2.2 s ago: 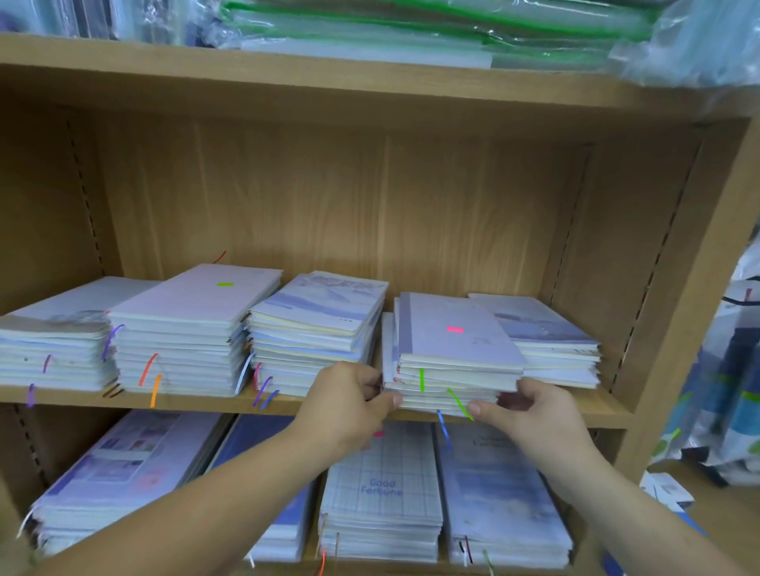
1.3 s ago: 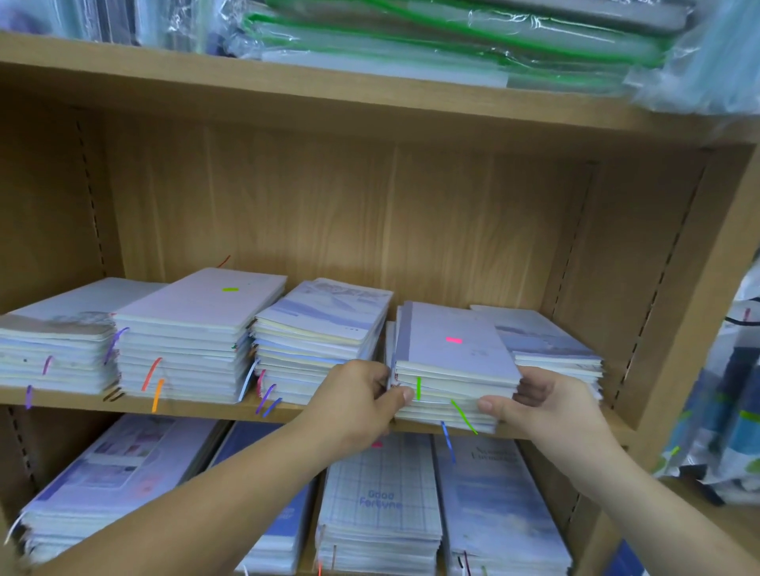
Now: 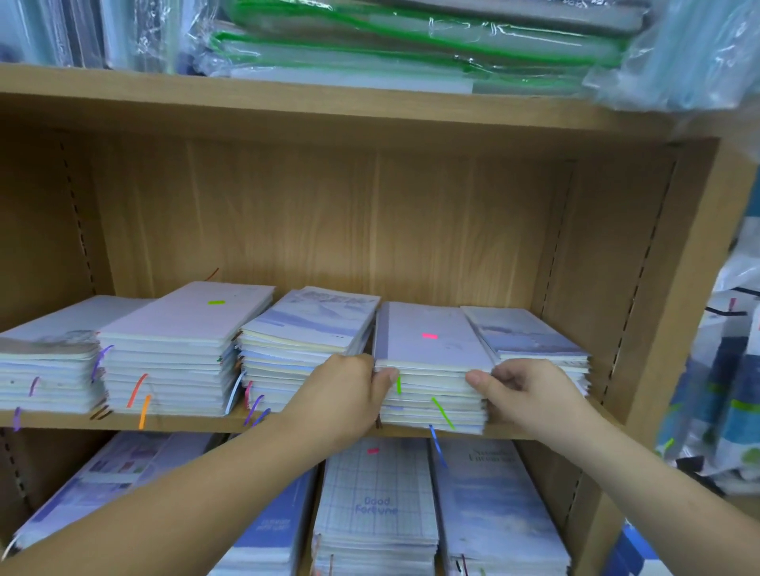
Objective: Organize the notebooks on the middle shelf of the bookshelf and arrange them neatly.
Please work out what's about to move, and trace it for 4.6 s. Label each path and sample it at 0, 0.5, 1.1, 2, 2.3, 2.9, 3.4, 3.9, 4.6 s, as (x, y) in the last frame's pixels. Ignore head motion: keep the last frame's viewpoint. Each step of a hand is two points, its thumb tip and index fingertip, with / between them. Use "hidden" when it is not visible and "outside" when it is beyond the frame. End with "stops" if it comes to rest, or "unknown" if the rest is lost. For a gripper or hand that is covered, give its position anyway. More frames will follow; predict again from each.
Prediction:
lavender notebook stack with pink sticker: (430, 362) (431, 363) (430, 357) (434, 357) (433, 359) (431, 359) (398, 337) stops
tall notebook stack with pale landscape cover: (308, 342) (308, 342) (308, 342) (308, 342) (308, 342) (308, 342) (308, 342) (293, 348) (306, 351)
left hand: (392, 366)/(364, 390) (390, 420)/(373, 428) (395, 395)/(376, 404) (390, 378)/(379, 392) (386, 382)/(398, 391) (404, 359)/(376, 366) (360, 363)/(340, 383) (247, 329)/(245, 312) (274, 424)/(272, 405)
right hand: (465, 377)/(500, 402) (462, 428)/(492, 434) (458, 411)/(498, 422) (463, 381)/(500, 386) (464, 384)/(496, 394) (461, 370)/(506, 382) (448, 338)/(501, 358) (289, 360)/(315, 320) (323, 414)/(347, 440)

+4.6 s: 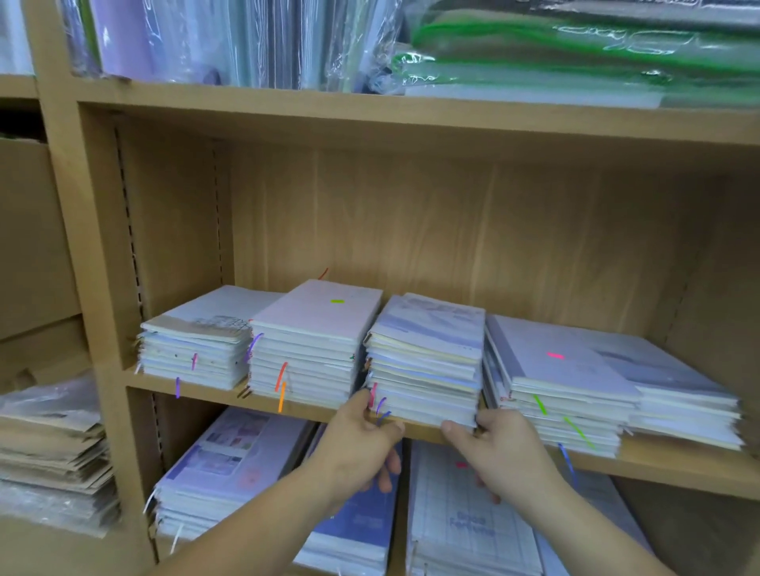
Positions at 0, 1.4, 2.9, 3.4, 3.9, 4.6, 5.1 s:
tall notebook stack with pale landscape cover: (425, 357) (434, 361) (438, 367) (436, 364) (433, 360) (432, 362) (419, 355)
left hand: (398, 425)/(394, 407) (410, 372)/(371, 372) (387, 370)/(388, 371) (408, 358)/(383, 368) (393, 355)/(362, 369) (391, 416)/(365, 425) (410, 411)/(386, 428)
right hand: (445, 423)/(469, 452) (467, 372)/(507, 381) (497, 373)/(499, 365) (481, 366)/(489, 351) (468, 360)/(511, 383) (461, 434)/(501, 464) (462, 427)/(519, 461)

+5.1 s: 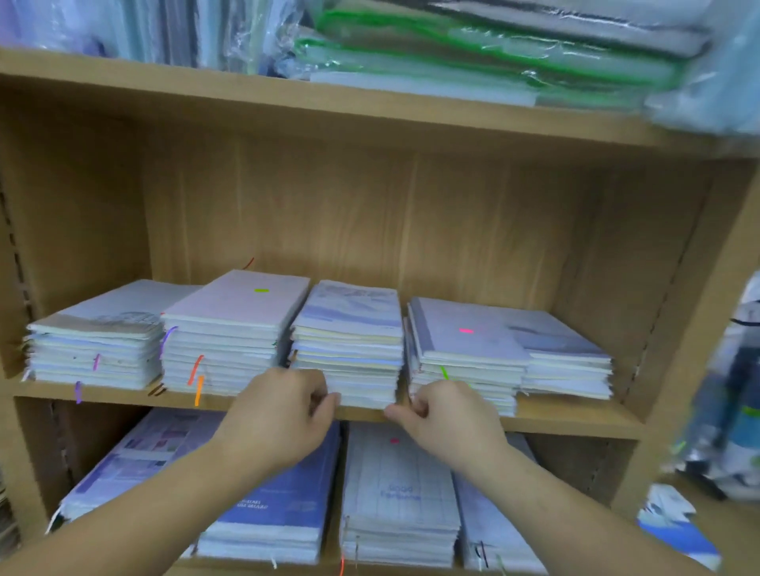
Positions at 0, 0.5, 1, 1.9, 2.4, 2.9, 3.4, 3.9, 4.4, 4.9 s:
short notebook stack with blue seascape cover: (555, 350) (555, 350) (563, 352) (559, 350) (553, 347) (574, 363) (584, 386) (580, 380) (573, 376) (580, 383)
left hand: (336, 390)/(312, 409) (564, 428)/(552, 419) (593, 424)/(565, 382) (590, 396)/(564, 365) (574, 400)/(555, 354) (609, 435)/(593, 371) (576, 442)/(534, 401) (582, 426)/(543, 365) (586, 421)/(560, 380) (583, 420)/(565, 423)
right hand: (386, 401)/(435, 426) (589, 405)/(608, 400) (565, 404)/(591, 376) (581, 391)/(591, 369) (553, 381)/(580, 360) (591, 382)/(607, 369) (625, 461)/(628, 408) (623, 440)/(662, 430) (600, 434)/(590, 367) (609, 399)/(614, 378)

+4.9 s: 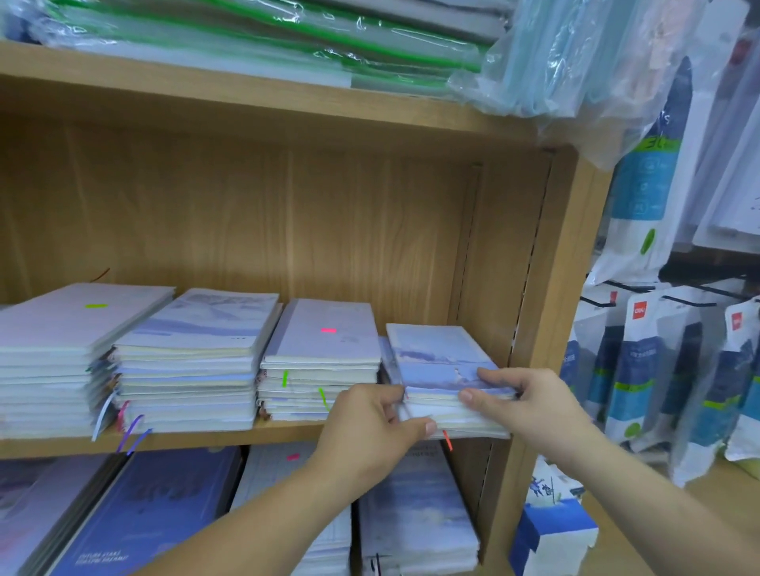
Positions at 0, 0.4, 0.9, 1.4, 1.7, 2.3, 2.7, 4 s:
left hand: (433, 419)/(416, 424) (423, 389)/(409, 403) (434, 417)/(414, 415) (441, 413)/(407, 386) (439, 418)/(403, 399) (423, 411)/(383, 413) (410, 411)/(383, 424) (420, 432)/(386, 431)
right hand: (460, 393)/(474, 370) (462, 407)/(484, 384) (464, 445)/(468, 389) (466, 425)/(485, 410) (471, 418)/(486, 411) (485, 410)/(494, 411) (492, 399)/(500, 410) (476, 426)/(481, 413)

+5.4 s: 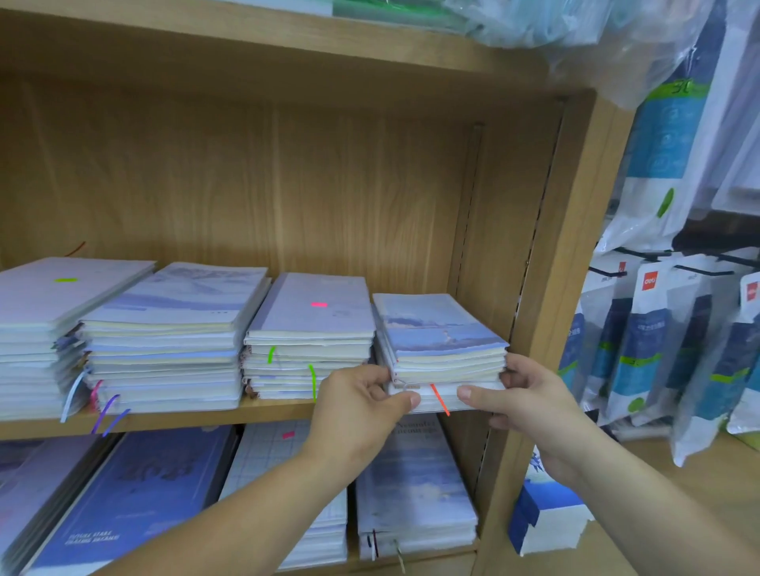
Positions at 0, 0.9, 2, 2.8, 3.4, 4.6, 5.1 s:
left hand: (413, 392)/(404, 394) (406, 382)/(391, 397) (395, 401)/(397, 409) (401, 394)/(398, 382) (415, 398)/(392, 388) (417, 380)/(392, 379) (415, 368)/(408, 351)
right hand: (458, 392)/(471, 361) (473, 387)/(486, 381) (479, 390)/(473, 376) (486, 386)/(476, 380) (493, 398)/(480, 384) (478, 377)/(495, 353) (467, 357)/(478, 333)

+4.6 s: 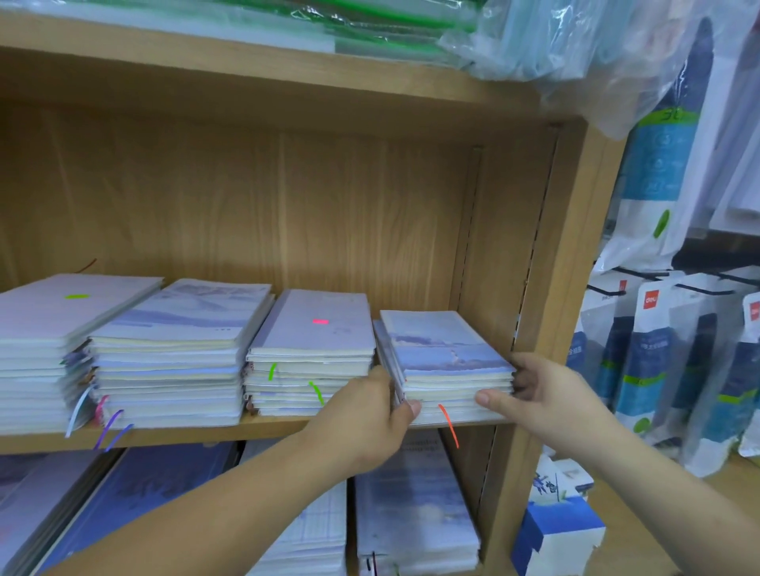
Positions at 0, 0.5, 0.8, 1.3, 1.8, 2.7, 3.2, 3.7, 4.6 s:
left hand: (416, 398)/(392, 397) (414, 386)/(407, 369) (415, 390)/(411, 378) (411, 381)/(406, 384) (405, 384)/(394, 407) (417, 372)/(386, 369) (414, 378)/(391, 376) (414, 408)/(390, 409) (411, 380)/(392, 383)
right hand: (477, 395)/(495, 371) (466, 375)/(478, 351) (472, 376)/(476, 351) (473, 370)/(482, 355) (454, 385)/(471, 354) (473, 388)/(508, 395) (479, 384)/(504, 397) (473, 409)/(499, 406) (477, 375)/(499, 393)

